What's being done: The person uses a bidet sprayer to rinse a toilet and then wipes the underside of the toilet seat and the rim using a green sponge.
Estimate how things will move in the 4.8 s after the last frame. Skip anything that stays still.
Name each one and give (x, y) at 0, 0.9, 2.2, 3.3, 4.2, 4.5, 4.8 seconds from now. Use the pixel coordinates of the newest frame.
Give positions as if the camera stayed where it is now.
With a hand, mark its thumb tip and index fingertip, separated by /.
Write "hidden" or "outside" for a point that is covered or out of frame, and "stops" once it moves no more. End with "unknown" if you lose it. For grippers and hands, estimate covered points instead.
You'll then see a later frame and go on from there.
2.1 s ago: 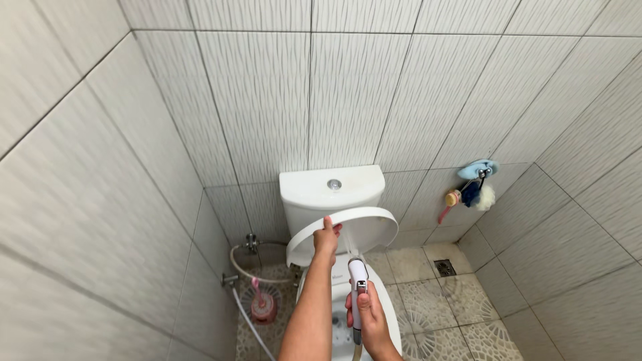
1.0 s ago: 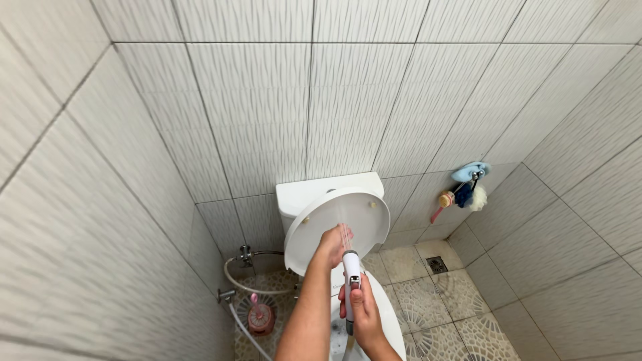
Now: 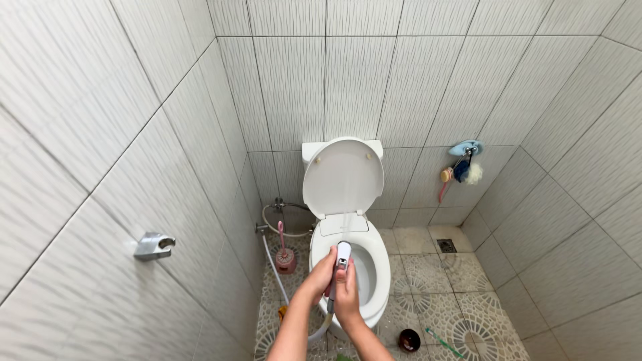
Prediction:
white bidet sprayer: (341, 261) (290, 337) outside outside (354, 357) (360, 354) outside
left hand: (334, 249)/(343, 262) (283, 349)/(289, 336) outside outside outside outside/(356, 356) outside
right hand: (342, 270)/(341, 257) outside/(288, 339) (316, 313)/(318, 304) (336, 336)/(338, 326) (362, 312)/(365, 306) (373, 313)/(373, 304) (376, 314)/(375, 305)

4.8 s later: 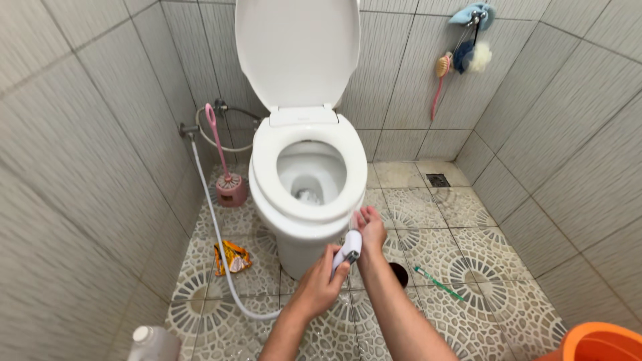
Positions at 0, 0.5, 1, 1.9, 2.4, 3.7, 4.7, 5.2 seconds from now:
white bidet sprayer: (348, 252) (340, 276) (294, 270) (306, 270) (312, 276) (326, 290) (316, 285) (320, 265)
left hand: (345, 262)/(340, 254) (341, 293)/(333, 275) (296, 286)/(288, 269) (302, 293)/(301, 271) (311, 298)/(309, 272) (329, 308)/(316, 276) (320, 311)/(310, 276) (319, 284)/(312, 260)
right hand: (370, 215)/(369, 207) (352, 215)/(347, 207) (311, 215)/(305, 203) (317, 253)/(303, 240) (321, 259)/(304, 248) (340, 277)/(322, 270) (331, 269)/(313, 268) (338, 254)/(318, 243)

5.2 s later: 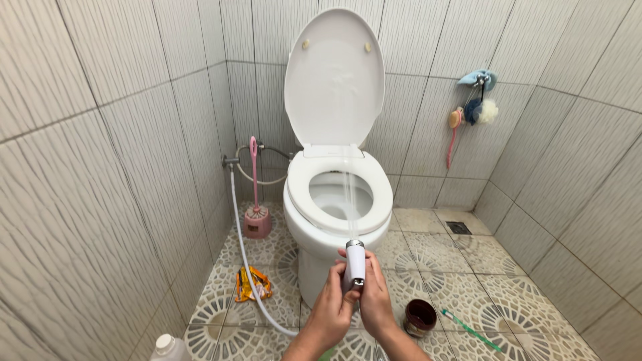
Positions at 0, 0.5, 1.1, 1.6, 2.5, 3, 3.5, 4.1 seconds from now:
white bidet sprayer: (355, 271) (358, 250) (352, 216) (348, 211) (350, 232) (326, 243) (319, 245) (330, 256)
left hand: (355, 286)/(348, 265) (354, 274)/(351, 248) (348, 236)/(344, 215) (343, 229)/(339, 208) (343, 248)/(346, 235) (325, 258)/(321, 249) (318, 264)/(312, 251) (327, 272)/(323, 260)
right hand: (372, 261)/(352, 253) (374, 256)/(356, 239) (356, 227)/(346, 216) (350, 223)/(347, 209) (351, 243)/(350, 235) (329, 250)/(320, 249) (328, 251)/(319, 252) (347, 234)/(351, 221)

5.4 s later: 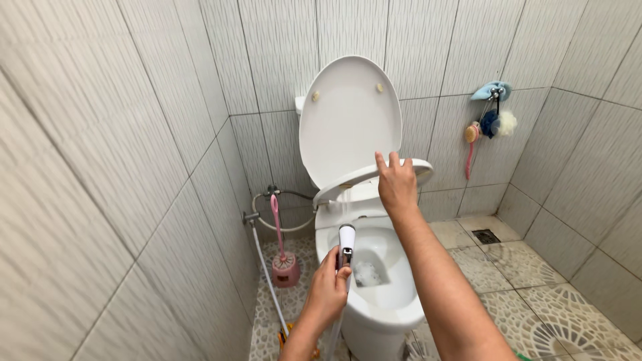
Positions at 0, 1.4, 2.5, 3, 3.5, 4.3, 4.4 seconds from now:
white bidet sprayer: (346, 249) (347, 169) (349, 177) (346, 206) (361, 266) (364, 297) (365, 299)
white toilet seat ring: (369, 183) (362, 144) (348, 153) stops
left hand: (345, 267)/(337, 247) (347, 183)/(342, 169) (349, 188)/(343, 176) (348, 215)/(347, 211) (366, 276)/(361, 269) (375, 304)/(364, 299) (375, 305)/(364, 298)
right hand: (391, 173)/(378, 152) (367, 157)/(357, 132) (389, 180)/(395, 162) (385, 224)/(382, 197) (385, 295)/(375, 263) outside outside

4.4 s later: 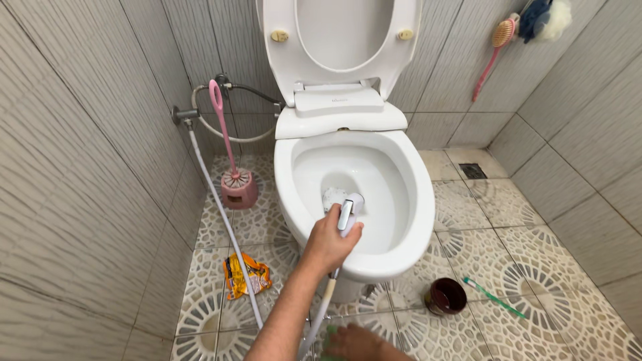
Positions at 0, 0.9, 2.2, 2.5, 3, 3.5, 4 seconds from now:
white bidet sprayer: (347, 214) (327, 193) hidden (299, 106) (356, 54) (403, 33) (402, 41)
green sponge: (330, 343) hidden (422, 10) (419, 42) (430, 54) (427, 63) (418, 43)
left hand: (359, 222)/(346, 213) (339, 195)/(329, 199) unknown
right hand: (339, 355)/(324, 349) (397, 263)/(396, 258) (418, 24)/(428, 15) (418, 46)/(422, 48) (425, 58)/(429, 62) (421, 68)/(425, 72) (414, 54)/(421, 43)

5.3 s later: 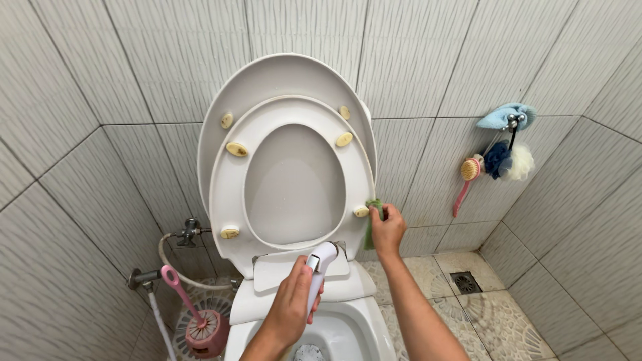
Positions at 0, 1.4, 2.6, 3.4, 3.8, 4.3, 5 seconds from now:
white bidet sprayer: (317, 269) (266, 244) (223, 247) (204, 256) (211, 260) (217, 258) (193, 269)
green sponge: (373, 217) (331, 146) (260, 140) (291, 92) (308, 95) (248, 113) (273, 157)
left hand: (304, 266)/(320, 279) (249, 243)/(275, 242) (205, 253)/(236, 249) (185, 262)/(220, 253) (190, 265)/(225, 253) (195, 265)/(229, 255) (171, 274)/(208, 268)
right hand: (373, 207)/(378, 210) (333, 150)/(334, 138) (261, 142)/(261, 132) (297, 98)/(286, 95) (318, 107)/(306, 95) (264, 115)/(255, 106) (246, 171)/(230, 167)

